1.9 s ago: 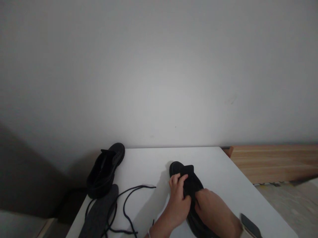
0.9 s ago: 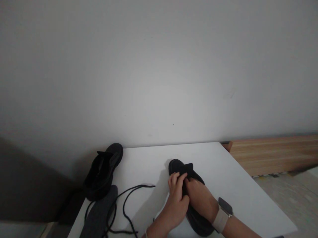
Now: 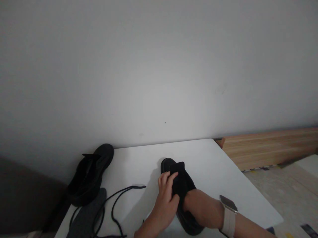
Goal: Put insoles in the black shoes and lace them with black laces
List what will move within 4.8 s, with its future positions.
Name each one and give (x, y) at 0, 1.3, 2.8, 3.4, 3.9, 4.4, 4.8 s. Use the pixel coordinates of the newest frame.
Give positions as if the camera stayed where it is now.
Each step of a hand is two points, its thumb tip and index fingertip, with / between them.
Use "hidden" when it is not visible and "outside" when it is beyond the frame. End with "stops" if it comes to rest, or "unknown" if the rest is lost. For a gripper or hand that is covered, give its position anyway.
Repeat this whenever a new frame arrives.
black shoe: (182, 192) (174, 197) (169, 196) stops
black shoelace: (113, 209) (113, 209) outside (176, 194) (182, 175) (175, 174) (170, 166)
left hand: (172, 199)/(177, 175) (147, 205)/(155, 189) (105, 218)/(111, 224) unknown
right hand: (193, 211)/(190, 218) (183, 200)/(176, 195) (211, 197)/(204, 198) unknown

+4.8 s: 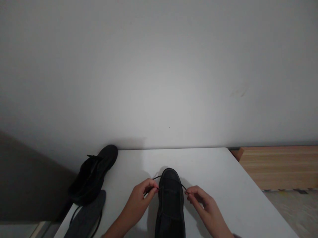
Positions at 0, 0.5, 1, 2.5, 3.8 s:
black shoe: (170, 206) (170, 206) (170, 206) (170, 208) outside
black shoelace: (171, 178) (171, 178) (170, 178) (169, 179) (186, 210)
left hand: (158, 188)/(159, 192) (156, 189)/(160, 191) (153, 192)/(159, 194) (164, 191)/(166, 190) (179, 196)/(182, 201)
right hand: (188, 194)/(185, 197) (187, 193)/(185, 196) (187, 195)/(182, 198) (181, 202)/(178, 191) (180, 198)/(178, 194)

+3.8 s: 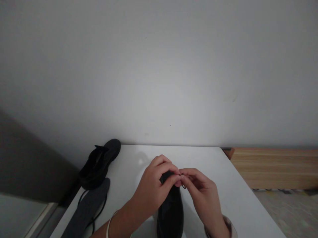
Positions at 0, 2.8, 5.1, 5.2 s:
black shoe: (170, 206) (170, 195) (169, 201) (169, 198)
black shoelace: (183, 184) hidden (174, 217) (185, 220)
left hand: (178, 173)/(180, 177) (183, 229)/(171, 237) (174, 199)/(168, 183) (187, 237)/(183, 222)

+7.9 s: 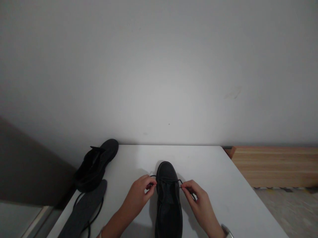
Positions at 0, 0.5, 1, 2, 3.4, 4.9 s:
left hand: (153, 186)/(157, 188) (154, 185)/(158, 186) (155, 185)/(158, 188) (160, 193)/(166, 186) (156, 184)/(163, 183) (154, 197)/(152, 205)
right hand: (182, 186)/(181, 189) (181, 187)/(178, 187) (179, 187)/(176, 188) (181, 199)/(173, 181) (179, 191)/(172, 189) (195, 193)/(196, 198)

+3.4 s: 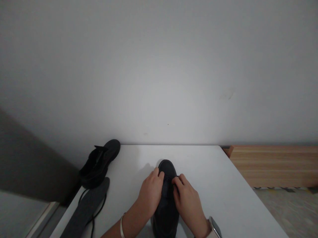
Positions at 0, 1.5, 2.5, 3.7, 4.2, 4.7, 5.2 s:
left hand: (156, 180)/(163, 180) (154, 192)/(152, 199) (168, 205)/(161, 219) (171, 206)/(169, 217) (151, 178)/(156, 175) (122, 157)/(123, 157) (144, 172)/(148, 171)
right hand: (178, 187)/(171, 185) (192, 187)/(193, 192) (177, 206)/(184, 226) (176, 186)/(172, 192) (190, 174)/(185, 174) (216, 171)/(215, 168) (192, 180)/(192, 181)

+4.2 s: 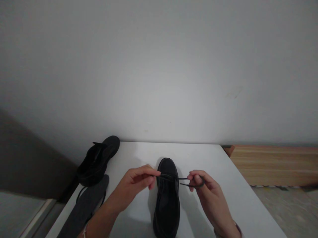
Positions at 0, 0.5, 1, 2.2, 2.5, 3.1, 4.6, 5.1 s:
left hand: (155, 178)/(160, 176) (123, 155)/(124, 155) (146, 171)/(150, 170) (158, 183)/(162, 184) (157, 183)/(163, 184) (161, 191)/(169, 184) (160, 190)/(159, 195) (165, 197)/(165, 211)
right hand: (195, 175)/(189, 174) (221, 172)/(219, 168) (196, 180)/(195, 181) (183, 187)/(181, 189) (182, 185)/(178, 187) (175, 196)/(170, 182) (190, 187)/(187, 189) (177, 189)/(176, 195)

